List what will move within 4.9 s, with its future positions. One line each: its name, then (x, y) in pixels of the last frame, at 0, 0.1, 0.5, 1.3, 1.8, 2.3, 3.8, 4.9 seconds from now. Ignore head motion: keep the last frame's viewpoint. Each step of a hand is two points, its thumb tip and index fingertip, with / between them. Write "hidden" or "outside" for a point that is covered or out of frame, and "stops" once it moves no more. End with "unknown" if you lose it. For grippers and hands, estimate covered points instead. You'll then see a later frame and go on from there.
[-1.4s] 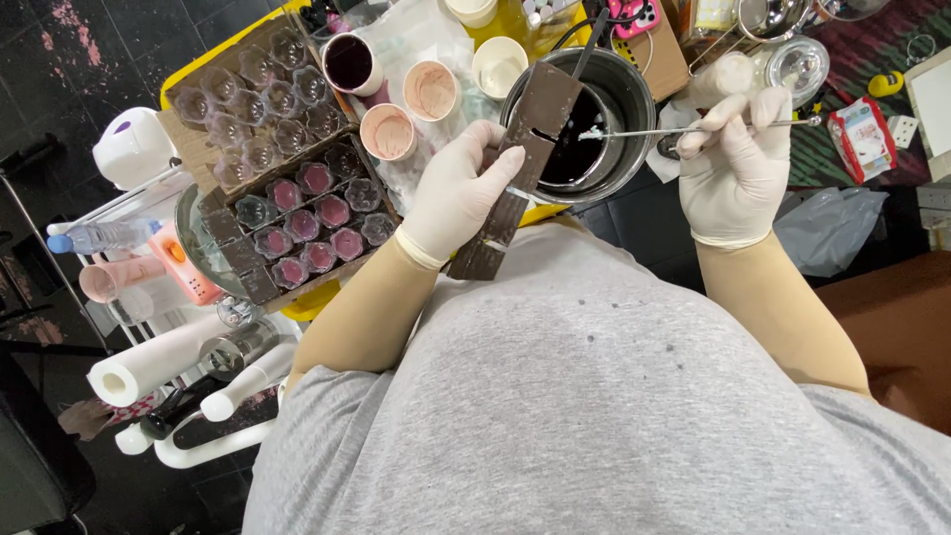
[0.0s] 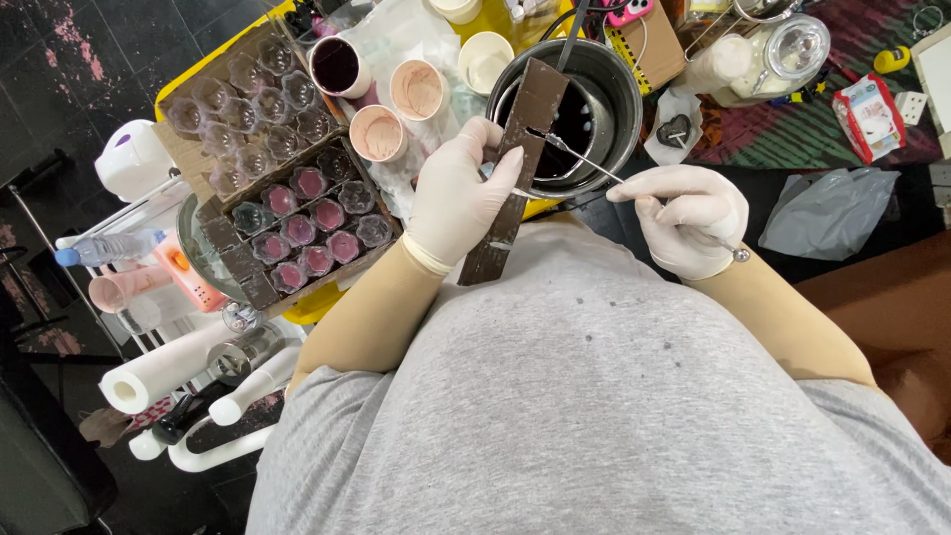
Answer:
brown slotted cardboard strip: (514, 171) (515, 168) (482, 141) (484, 98) (509, 102) (516, 109) (521, 103) (520, 100)
long thin metal stirring spoon: (646, 196) (649, 187) (712, 139) (677, 79) (636, 37) (629, 60) (649, 68) (628, 53)
left hand: (520, 153)/(507, 150) (519, 149)/(509, 145) (472, 123)/(476, 116) (476, 97)/(468, 91) (502, 84)/(485, 67) (504, 85)/(485, 80) (517, 73)/(495, 56) (516, 73)/(494, 59)
right hand: (640, 190)/(667, 213) (639, 185)/(664, 204) (700, 137)/(742, 138) (752, 24)/(752, 31) outside (651, 8)/(658, 13) (647, 40)/(686, 9) (634, 16)/(661, 0)

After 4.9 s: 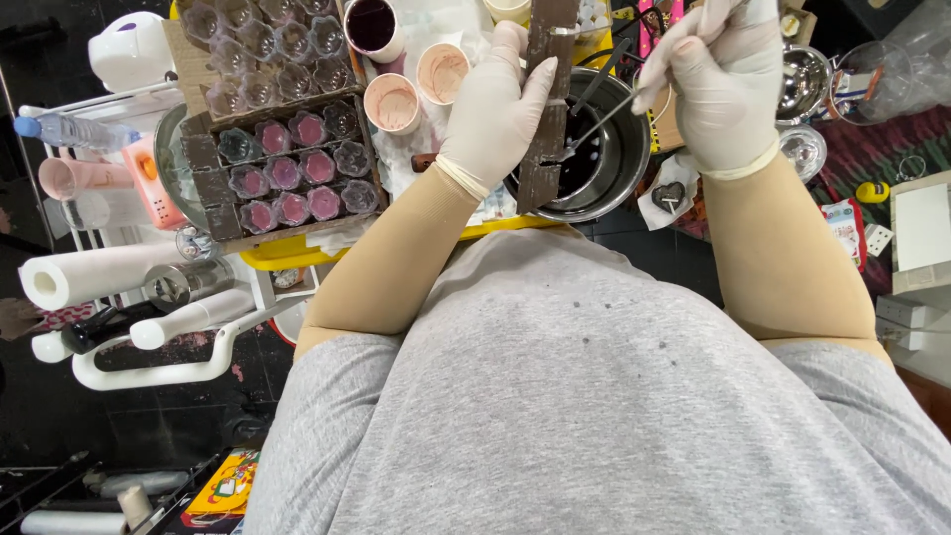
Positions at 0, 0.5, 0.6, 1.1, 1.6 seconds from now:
long thin metal stirring spoon: (661, 74) (662, 74) (658, 69) (649, 59) (661, 53)
right hand: (677, 40)/(704, 34) (673, 36)/(700, 34) (683, 27)/(703, 28) (687, 20)/(694, 32) outside/(697, 10)

